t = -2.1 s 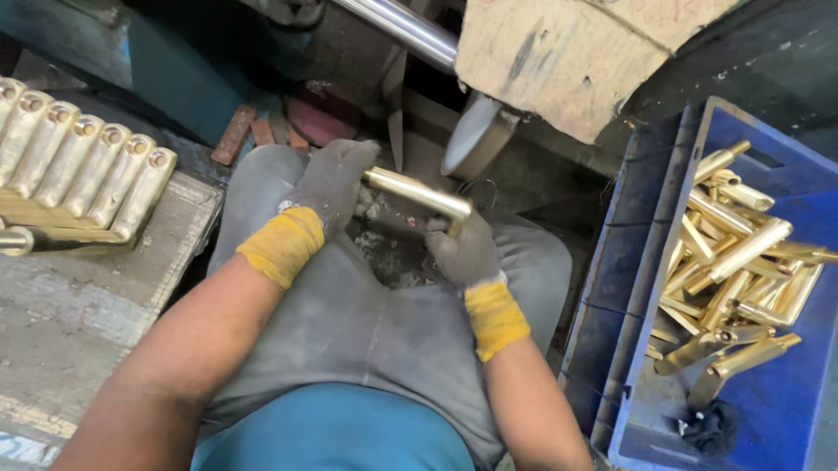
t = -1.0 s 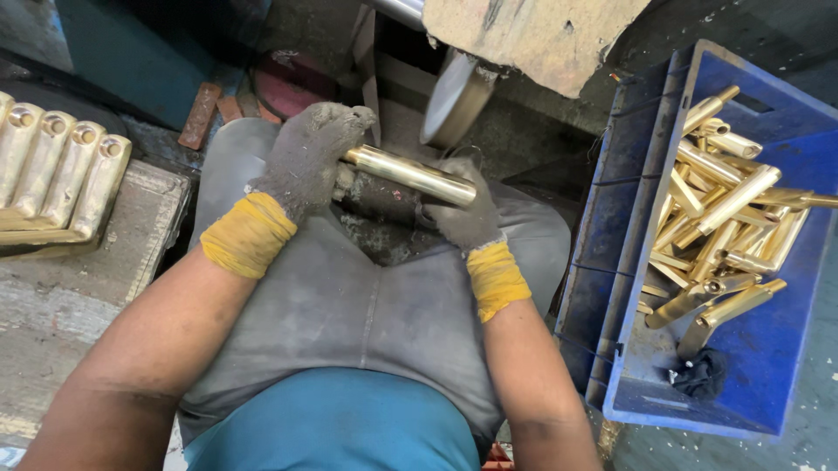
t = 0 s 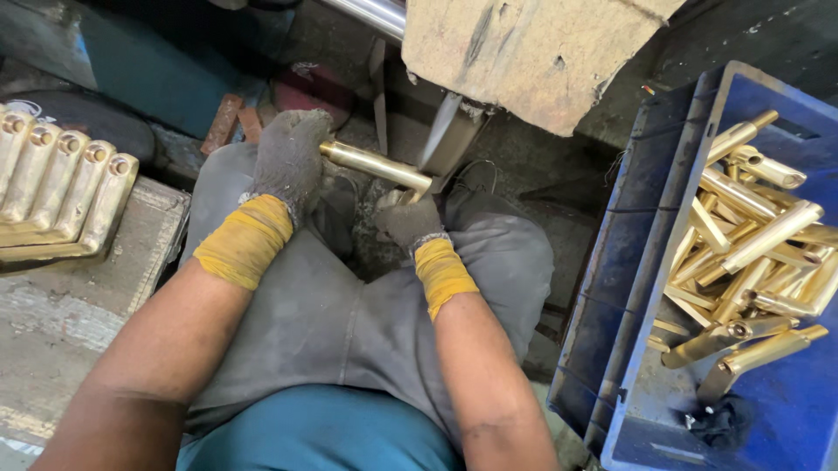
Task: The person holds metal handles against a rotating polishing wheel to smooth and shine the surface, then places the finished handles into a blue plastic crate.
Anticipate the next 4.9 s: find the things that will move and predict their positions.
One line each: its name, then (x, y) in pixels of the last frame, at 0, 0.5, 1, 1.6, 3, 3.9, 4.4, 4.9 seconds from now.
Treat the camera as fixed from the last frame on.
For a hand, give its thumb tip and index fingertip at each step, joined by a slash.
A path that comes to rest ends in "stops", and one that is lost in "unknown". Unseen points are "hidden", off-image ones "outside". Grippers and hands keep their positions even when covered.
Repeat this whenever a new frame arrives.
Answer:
L-shaped brass handle: (378, 166) (383, 162) (385, 163) (389, 162) (360, 340) (393, 210) (460, 211) (454, 204)
left hand: (320, 116)/(328, 125) (326, 112)/(332, 117) (328, 114)/(334, 117) (340, 125)/(344, 115) (248, 347)/(243, 301) (320, 151)/(338, 162) (405, 145)/(418, 163) (396, 140)/(409, 150)
right hand: (391, 196)/(395, 195) (389, 191)/(394, 194) (383, 198)/(388, 203) (386, 204)/(395, 200) (422, 288)/(411, 270) (414, 243)/(415, 219) (499, 200)/(502, 191) (479, 206)/(487, 195)

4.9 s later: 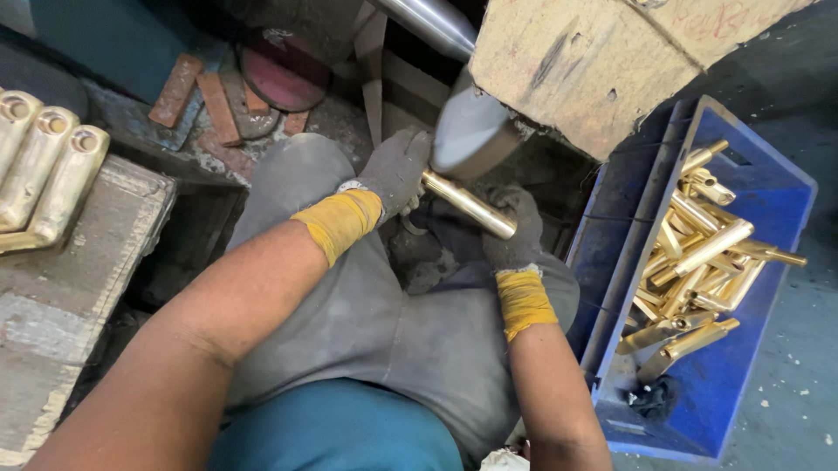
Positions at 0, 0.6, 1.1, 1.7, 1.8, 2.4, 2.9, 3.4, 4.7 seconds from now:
L-shaped brass handle: (471, 205) (467, 203) (465, 215) (459, 197) (460, 198) (456, 194) (450, 191) (449, 192) (436, 190)
left hand: (428, 137)/(431, 146) (419, 135)/(421, 131) (433, 137)/(429, 140) (411, 135)/(416, 140) (411, 137)/(416, 139) (405, 138)/(410, 150) (397, 131)/(402, 134) (397, 129)/(397, 139) (382, 126)/(386, 138)
right hand: (489, 208)/(500, 199) (455, 263)/(459, 256) (459, 247)/(468, 239) (448, 253)/(446, 237) (450, 259)/(449, 249) (461, 221)/(462, 197) (445, 231)/(446, 219) (463, 233)/(449, 244) (431, 237)/(434, 229)

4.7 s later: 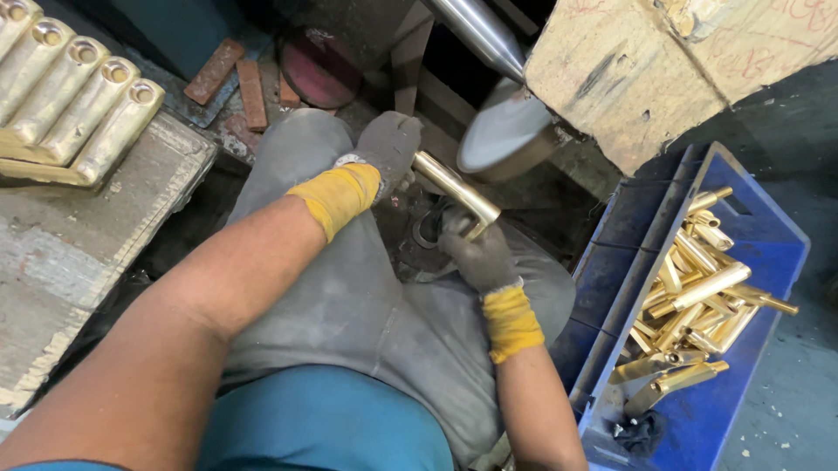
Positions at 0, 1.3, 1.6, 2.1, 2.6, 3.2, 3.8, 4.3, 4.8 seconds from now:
L-shaped brass handle: (458, 188) (473, 246) (496, 314) (517, 356) (504, 351) (499, 355) (474, 201) (450, 176) (455, 172)
left hand: (417, 121)/(417, 134) (458, 134)/(463, 134) (541, 184)/(562, 162) (605, 242)/(606, 248) (581, 248)/(598, 219) (583, 249)/(600, 220) (450, 138)/(462, 159) (419, 114)/(420, 133) (421, 112)/(418, 134)
right hand: (449, 231)/(451, 225) (421, 326)/(424, 309) (419, 366)/(443, 336) (436, 398)/(456, 369) (437, 404)/(452, 374) (439, 405)/(444, 377) (472, 243)/(494, 211) (441, 229)/(442, 207) (450, 235)/(438, 226)

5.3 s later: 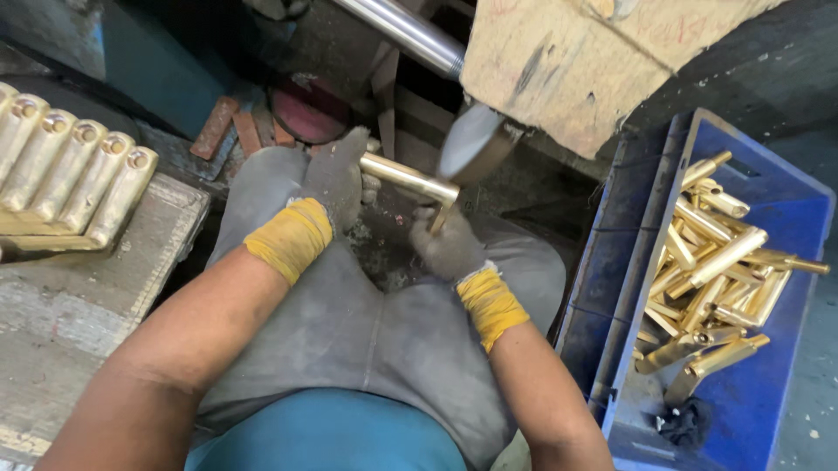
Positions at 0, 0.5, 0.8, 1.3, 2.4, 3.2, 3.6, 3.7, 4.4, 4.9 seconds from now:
L-shaped brass handle: (411, 181) (409, 182) (414, 194) (437, 327) (413, 353) (405, 253) (407, 210) (409, 201) (399, 187) (410, 206)
reddish-brown polishing compound bar: hidden hidden hidden hidden hidden (646, 351) (629, 318) (544, 278) (454, 217) (686, 327)
left hand: (361, 129)/(376, 145) (361, 136)/(371, 156) (352, 141)/(366, 154) (451, 189)/(482, 182) (446, 208)/(504, 209) (378, 162)/(383, 153) (364, 146)/(369, 145) (360, 146)/(366, 141) (361, 177)/(361, 134) (348, 156)/(356, 145)
right hand: (418, 223)/(418, 217) (416, 245)/(407, 239) (424, 275)/(415, 254) (635, 357)/(667, 345) (613, 371)/(616, 368) (627, 382)/(626, 380) (618, 332)/(613, 317) (519, 296)/(519, 295) (432, 229)/(435, 232) (660, 315)/(712, 327)

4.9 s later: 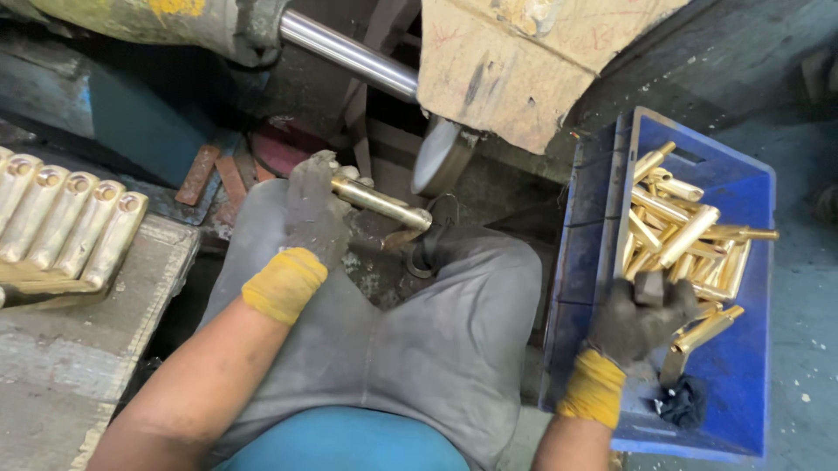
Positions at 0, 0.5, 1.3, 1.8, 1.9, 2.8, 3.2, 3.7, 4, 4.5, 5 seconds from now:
L-shaped brass handle: (384, 204) (470, 300) (437, 334) (452, 232) (447, 225) (434, 218) (433, 220) (433, 219) (449, 246) (450, 263) (431, 220)
reddish-brown polishing compound bar: (648, 288) (614, 381) stops
left hand: (322, 163)/(330, 154) (442, 311)/(442, 278) (395, 330)/(427, 273) (430, 253)/(417, 261) (431, 250)/(416, 257) (411, 224)/(407, 229) (411, 226)/(405, 233) (409, 222)/(402, 230) (422, 256)/(413, 238) (413, 261)/(427, 228) (408, 229)/(403, 214)
right hand: (624, 280)/(670, 284) (510, 334)/(458, 299) (479, 353)/(422, 330) (514, 216)/(505, 220) (508, 209)/(503, 208) (486, 213)/(497, 199) (482, 210)/(493, 199) (484, 215)/(494, 200) (499, 245)/(500, 232) (519, 257)/(541, 232) (477, 216)/(485, 203)

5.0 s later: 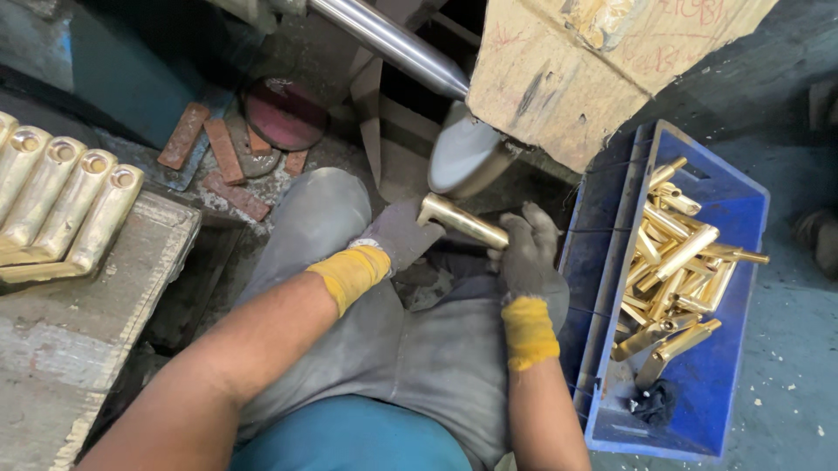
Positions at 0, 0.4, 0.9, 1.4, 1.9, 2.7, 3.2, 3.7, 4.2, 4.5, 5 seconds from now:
L-shaped brass handle: (465, 221) (450, 213) (451, 215) (455, 215) (504, 274) (556, 360) (495, 237) (473, 215) (465, 208) (469, 209) (461, 206)
left hand: (442, 230)/(434, 211) (433, 215)/(417, 212) (431, 215)/(418, 213) (434, 216)/(420, 213) (469, 276)/(462, 249) (507, 357)/(528, 322) (460, 244)/(466, 219) (442, 222)/(432, 205) (437, 236)/(431, 238) (442, 217)/(424, 213) (437, 220)/(433, 229)
right hand: (514, 223)/(521, 209) (497, 216)/(503, 205) (498, 216)/(508, 205) (502, 217)/(506, 205) (560, 268)/(552, 266) (613, 345)/(620, 328) (562, 237)/(570, 218) (524, 213)/(531, 200) (512, 208)/(518, 198) (531, 207)/(529, 194) (510, 206)/(517, 195)

